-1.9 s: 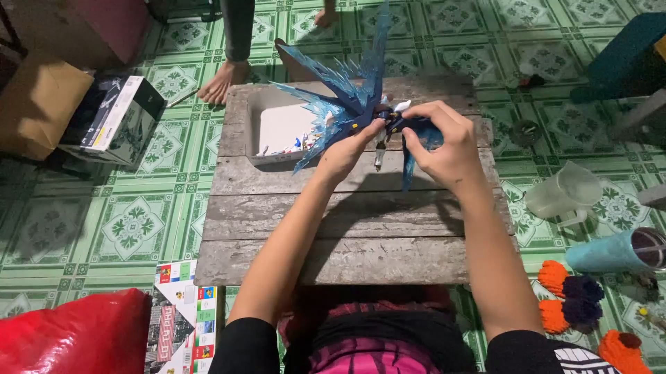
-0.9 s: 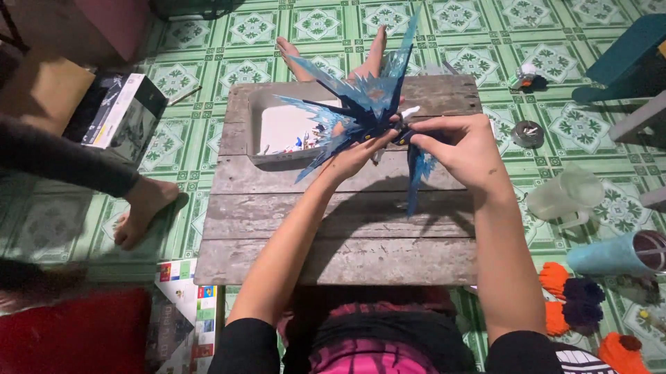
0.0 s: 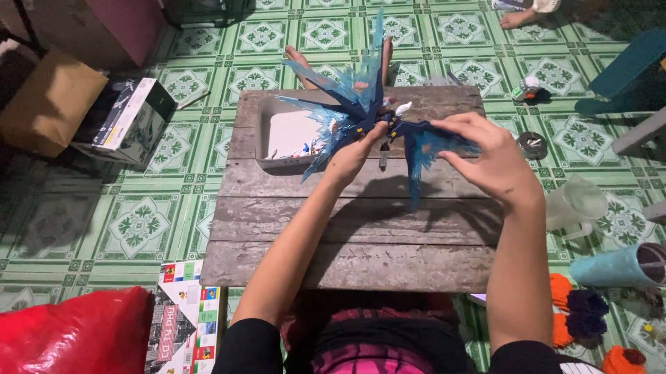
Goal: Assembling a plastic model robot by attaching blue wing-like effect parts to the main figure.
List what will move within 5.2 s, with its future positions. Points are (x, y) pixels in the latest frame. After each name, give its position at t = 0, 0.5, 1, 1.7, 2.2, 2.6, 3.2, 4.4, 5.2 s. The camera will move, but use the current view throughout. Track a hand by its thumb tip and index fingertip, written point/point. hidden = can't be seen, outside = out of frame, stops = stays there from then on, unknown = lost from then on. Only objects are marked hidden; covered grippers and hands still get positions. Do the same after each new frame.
white and blue model robot figure: (390, 125) (394, 130) (397, 133) (395, 132) (381, 104) (388, 85) (407, 72) (375, 92) (375, 89)
translucent blue spiky wing: (349, 106) (353, 112) (360, 112) (358, 114) (338, 102) (357, 90) (409, 25) (372, 46) (338, 64)
translucent blue spiky wing: (427, 143) (426, 146) (433, 142) (433, 131) (415, 89) (407, 50) (458, 71) (413, 95) (427, 64)
left hand: (385, 125)/(380, 123) (386, 137)/(396, 135) (388, 140)/(400, 141) (393, 138)/(403, 131) (352, 115)/(375, 102) (396, 95)/(381, 62) (425, 108)/(394, 51) (380, 112)/(364, 82) (386, 115)/(360, 85)
right hand: (442, 151)/(434, 124) (459, 163)/(433, 127) (471, 125)/(441, 100) (460, 88)/(431, 79) (444, 138)/(433, 132) (389, 134)/(402, 90) (420, 90)/(413, 75) (387, 109)/(384, 112) (385, 107)/(380, 97)

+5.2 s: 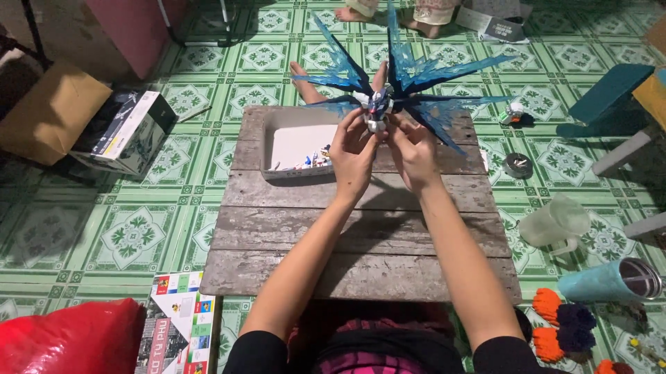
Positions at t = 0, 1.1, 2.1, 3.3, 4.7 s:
white and blue model robot figure: (377, 109) (398, 111) (386, 136) (347, 128) hidden
translucent blue spiky wing: (343, 85) (366, 88) (409, 93) (383, 136) (370, 153)
translucent blue spiky wing: (425, 88) (444, 88) (410, 175) (456, 122) (439, 132)
left hand: (387, 133)/(363, 105) (351, 119)/(358, 119) (402, 148)/(390, 124) (336, 111)/(344, 107) (384, 199)/(376, 175)
right hand: (386, 125)/(381, 116) (399, 130)/(405, 127) (396, 145)/(396, 133) (413, 140)/(411, 132) (432, 152)/(419, 170)

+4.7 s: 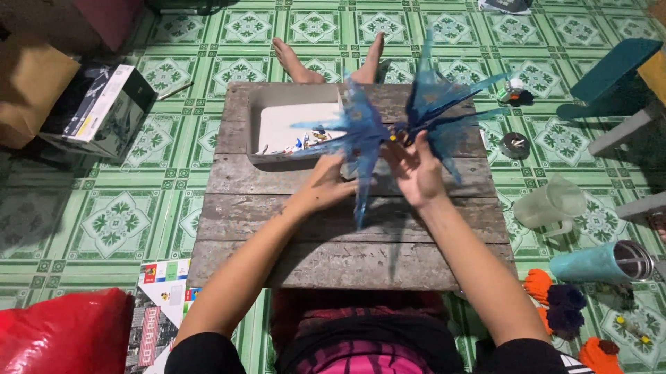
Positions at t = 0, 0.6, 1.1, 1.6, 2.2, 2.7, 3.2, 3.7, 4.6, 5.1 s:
translucent blue spiky wing: (361, 133) (315, 143) (315, 136) (321, 134) (341, 139) (338, 129) (334, 132) (359, 164) (365, 153) (338, 121)
translucent blue spiky wing: (437, 112) (398, 136) (415, 128) (399, 135) stops
small dark blue connector piece: hidden hidden hidden hidden hidden (374, 161) (379, 157) (392, 157) (397, 161) (381, 174)
left hand: (376, 182)/(367, 157) (358, 147)/(358, 138) (351, 146)/(360, 141) (362, 139)/(362, 151) (359, 169)/(347, 174) (358, 153)/(348, 170) (355, 142)/(353, 161) (368, 181)/(363, 170) (366, 168)/(361, 153) (337, 134)/(333, 119)
right hand: (426, 131)/(412, 150) (372, 151)/(361, 161) (389, 143)/(379, 150) (396, 144)/(401, 167) (360, 174)/(366, 169) (371, 166)/(365, 146) (377, 163)/(378, 147) (389, 164)/(396, 145) (403, 172)/(397, 158) (383, 178)/(381, 166)

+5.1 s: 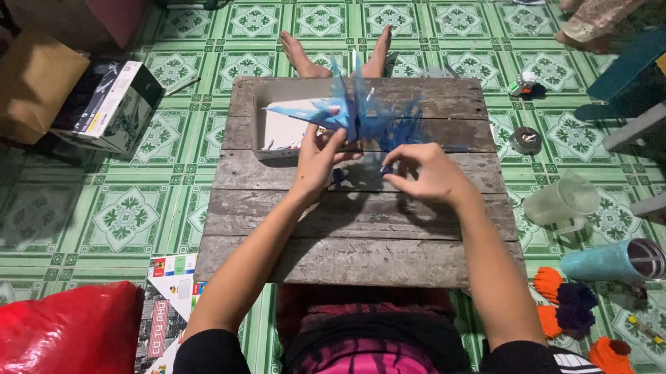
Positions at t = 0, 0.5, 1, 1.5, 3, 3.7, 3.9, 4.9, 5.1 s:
translucent blue spiky wing: (343, 116) (356, 122) (389, 136) (389, 127) (381, 163) (368, 147) (366, 149) (390, 140) (393, 141)
left hand: (342, 130)/(338, 114) (357, 143)/(355, 145) (378, 178)/(377, 149) (370, 156)/(368, 131) (370, 155)/(380, 136) (346, 139)/(347, 127) (346, 139)/(341, 134) (354, 141)/(350, 121) (350, 144)/(350, 123)
right hand: (389, 174)/(387, 161) (395, 142)/(396, 147) (391, 144)/(399, 138) (394, 144)/(392, 154) (378, 160)/(388, 155) (400, 149)/(411, 146) (406, 155)/(418, 151) (389, 157)/(395, 175) (391, 161)/(399, 174)

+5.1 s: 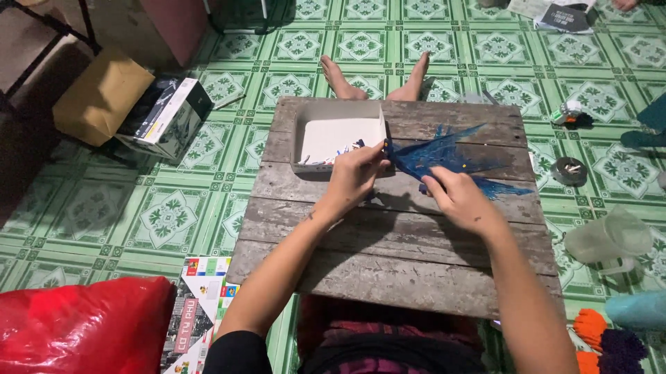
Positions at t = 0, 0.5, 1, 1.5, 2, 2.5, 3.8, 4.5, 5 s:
translucent blue spiky wing: (429, 161) (436, 167) (443, 164) (430, 189) (393, 232) stops
translucent blue spiky wing: (440, 146) (440, 146) (440, 146) (440, 146) (439, 157) (434, 148) (410, 149) (422, 157) (426, 168)
left hand: (386, 161)/(387, 141) (390, 167)/(394, 177) (386, 160)/(389, 180) (348, 151)/(349, 142) (367, 159)/(374, 150) (390, 176)/(398, 166) (398, 173)/(401, 183) (398, 172)/(398, 189) (391, 171)/(391, 196)
right hand: (426, 180)/(433, 194) (413, 184)/(422, 209) (423, 173)/(436, 198) (444, 194)/(438, 169) (448, 183)/(448, 158) (452, 161)/(448, 148) (404, 179)/(402, 163) (408, 184)/(408, 168) (408, 180)/(405, 172)

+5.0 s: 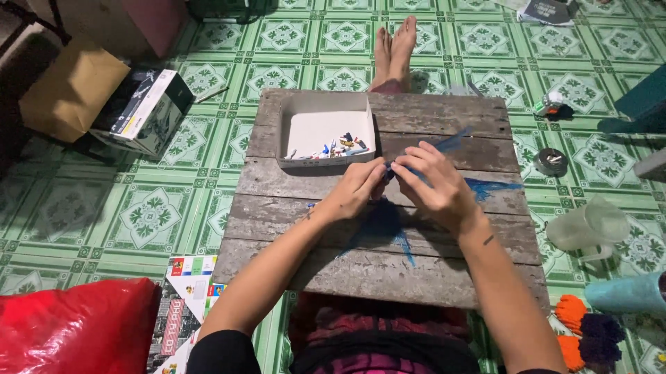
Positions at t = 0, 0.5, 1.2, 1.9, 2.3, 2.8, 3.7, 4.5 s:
translucent blue spiky wing: (421, 158) (420, 165) (414, 171) (378, 168) (385, 164) (390, 185) (386, 196) (389, 195)
blue wing blade segment: hidden hidden hidden (423, 176) (433, 204) (441, 195) (458, 177) (458, 177)
left hand: (381, 163)/(381, 189) (389, 166)/(388, 191) (390, 170)/(401, 169) (378, 177)/(393, 135) (380, 157)/(398, 146) (389, 183)/(390, 190) (391, 185)/(391, 198) (400, 184)/(392, 196)
right hand: (397, 172)/(395, 164) (400, 170)/(399, 165) (402, 176)/(400, 169) (417, 169)/(423, 147) (420, 172)/(422, 163) (402, 180)/(402, 176) (403, 187)/(407, 182) (409, 186)/(417, 186)

